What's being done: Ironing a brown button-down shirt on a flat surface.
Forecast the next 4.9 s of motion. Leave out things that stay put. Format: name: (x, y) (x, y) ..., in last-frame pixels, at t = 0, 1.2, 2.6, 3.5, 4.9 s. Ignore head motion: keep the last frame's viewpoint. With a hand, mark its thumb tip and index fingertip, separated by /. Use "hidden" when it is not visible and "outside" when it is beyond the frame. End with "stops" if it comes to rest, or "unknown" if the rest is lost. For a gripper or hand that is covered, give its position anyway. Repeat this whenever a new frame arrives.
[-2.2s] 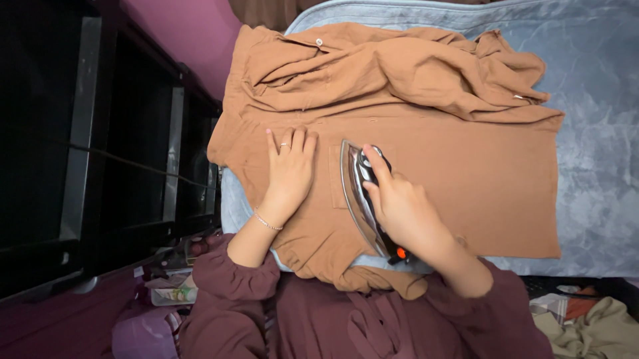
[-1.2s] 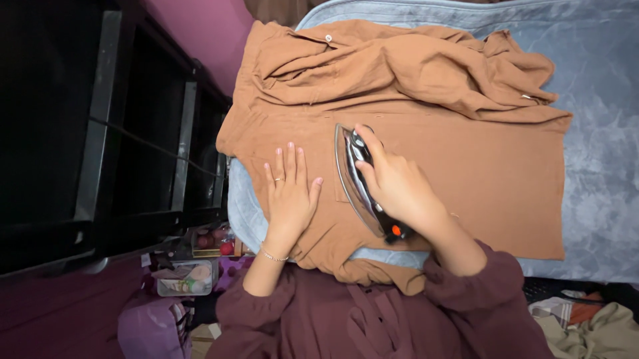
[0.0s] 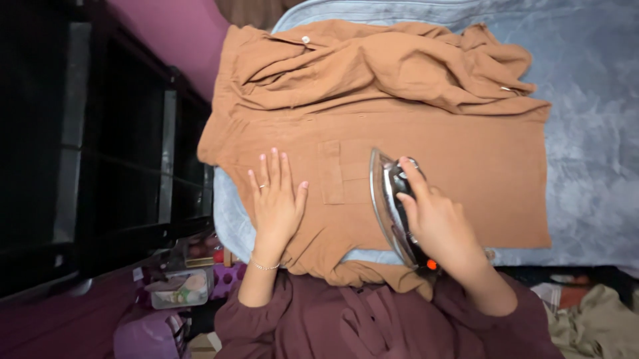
brown button-down shirt: (374, 140) (374, 140) (365, 133) (365, 137) (378, 120)
black and chrome clothes iron: (401, 211) (634, 167) (590, 170) stops
left hand: (305, 184)/(281, 155) (316, 196)/(308, 165) (332, 261)/(332, 230) (259, 141)/(242, 134) (230, 136)/(226, 135)
right hand: (402, 197)/(408, 159) (625, 180)/outside (511, 209)/(513, 199) (456, 113)/(464, 103) (444, 213)/(427, 209)

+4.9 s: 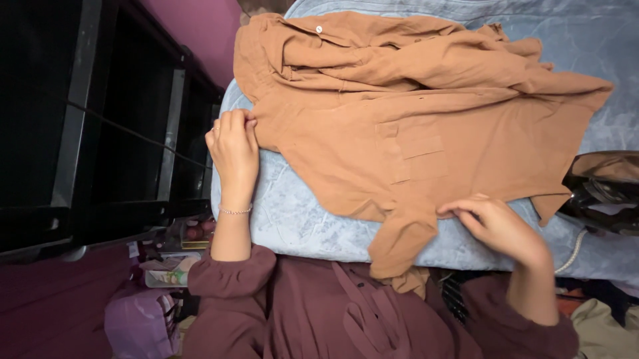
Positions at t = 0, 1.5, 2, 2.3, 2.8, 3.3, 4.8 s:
black and chrome clothes iron: (606, 191) (606, 191) (606, 191) (606, 191) (598, 146) (390, 160) (372, 200)
left hand: (253, 120)/(249, 119) (366, 201)/(361, 157) (366, 203)/(357, 149) (341, 175)/(323, 135) (320, 178)/(299, 150) (290, 176)/(281, 147) (278, 170)/(271, 143)
right hand: (458, 221)/(441, 215) (446, 170)/(448, 144) (496, 177)/(521, 167) (605, 208)/outside (607, 182)/(624, 192) (387, 168)/(395, 127) (365, 214)/(351, 186)

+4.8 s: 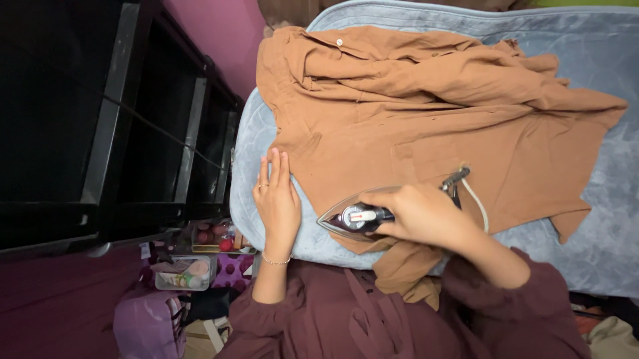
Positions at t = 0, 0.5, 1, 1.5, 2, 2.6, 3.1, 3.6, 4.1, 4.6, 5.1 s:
black and chrome clothes iron: (384, 214) (398, 165) (411, 184) (417, 217) (417, 197) (417, 160) (422, 194) (386, 189) (383, 197) (376, 166) (406, 200)
left hand: (288, 180)/(283, 154) (301, 180)/(282, 156) (297, 178)/(282, 154) (336, 184)/(323, 154) (336, 184)/(322, 154) (360, 201)/(344, 163) (360, 200)/(342, 164) (303, 179)/(283, 155) (295, 178)/(287, 150) stops
right hand: (375, 226)/(362, 198) (371, 158)/(378, 131) (392, 177)/(401, 148) (396, 229)/(393, 193) (404, 193)/(405, 161) (406, 138)/(425, 118) (411, 185)/(426, 161) (366, 197)/(369, 167) (370, 202)/(359, 172) (362, 155)/(374, 134) (391, 202)/(390, 169)

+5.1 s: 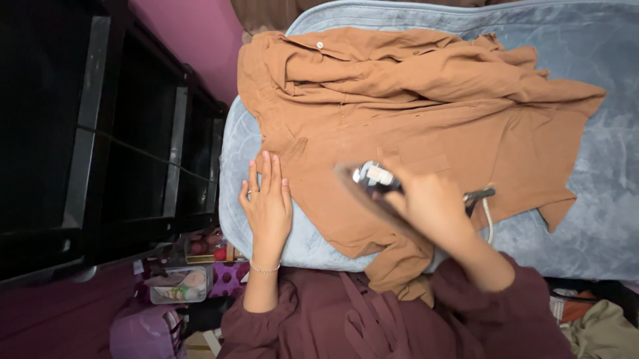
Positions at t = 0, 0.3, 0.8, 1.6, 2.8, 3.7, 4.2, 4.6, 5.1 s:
brown button-down shirt: (407, 135) (407, 135) (407, 135) (407, 135) (404, 157) (403, 161) (395, 169) (387, 169) (405, 155)
black and chrome clothes iron: (397, 197) (429, 172) (450, 202) (435, 217) outside outside stops
left hand: (285, 182)/(274, 157) (286, 181)/(274, 156) (286, 181)/(276, 155) (289, 184)/(277, 158) (340, 228)/(338, 212) (328, 246)/(328, 242) (277, 86)/(270, 75) (271, 72)/(263, 57) (240, 138)/(233, 137)
right hand: (383, 200)/(380, 167) (419, 150)/(433, 123) (431, 189)/(443, 156) (419, 214)/(424, 180) outside (499, 254)/(497, 249) (535, 107)/(524, 100) (483, 72)/(475, 50) (618, 102)/(631, 93)

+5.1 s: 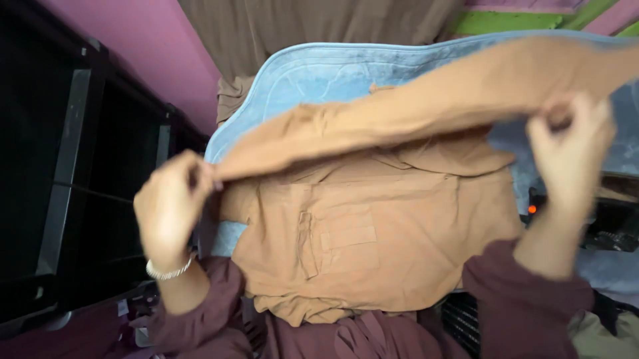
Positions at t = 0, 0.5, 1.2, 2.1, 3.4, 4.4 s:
brown button-down shirt: (369, 179) (368, 209) (373, 219) (373, 205) (362, 183) (370, 189)
left hand: (210, 173)/(203, 171) (279, 127)/(271, 114) (299, 190)/(289, 182) (263, 74)/(260, 76) (271, 111)/(245, 69) (225, 177)/(200, 155)
right hand: (543, 123)/(551, 116) (481, 136)/(480, 117) (462, 171)/(461, 159) (544, 124)/(540, 129) (485, 103)/(514, 63) (516, 188)/(518, 181)

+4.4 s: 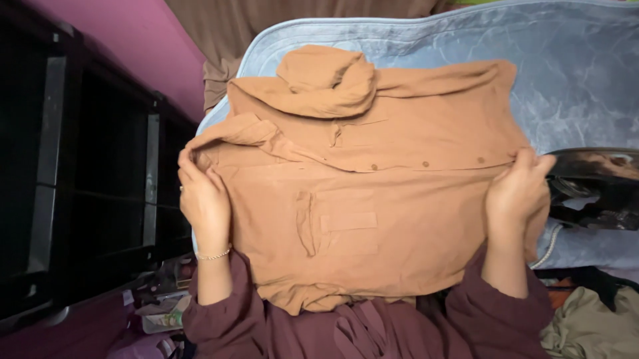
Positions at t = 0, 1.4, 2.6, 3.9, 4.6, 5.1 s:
left hand: (214, 168)/(186, 146) (245, 147)/(237, 125) (282, 73)/(254, 44) (345, 171)/(335, 164) (343, 168)/(335, 159) (339, 168)/(344, 159)
right hand: (514, 167)/(515, 160) (493, 158)/(487, 155) (480, 78)/(503, 35) (531, 115)/(530, 105) (515, 75)/(513, 74) (530, 69)/(523, 51)

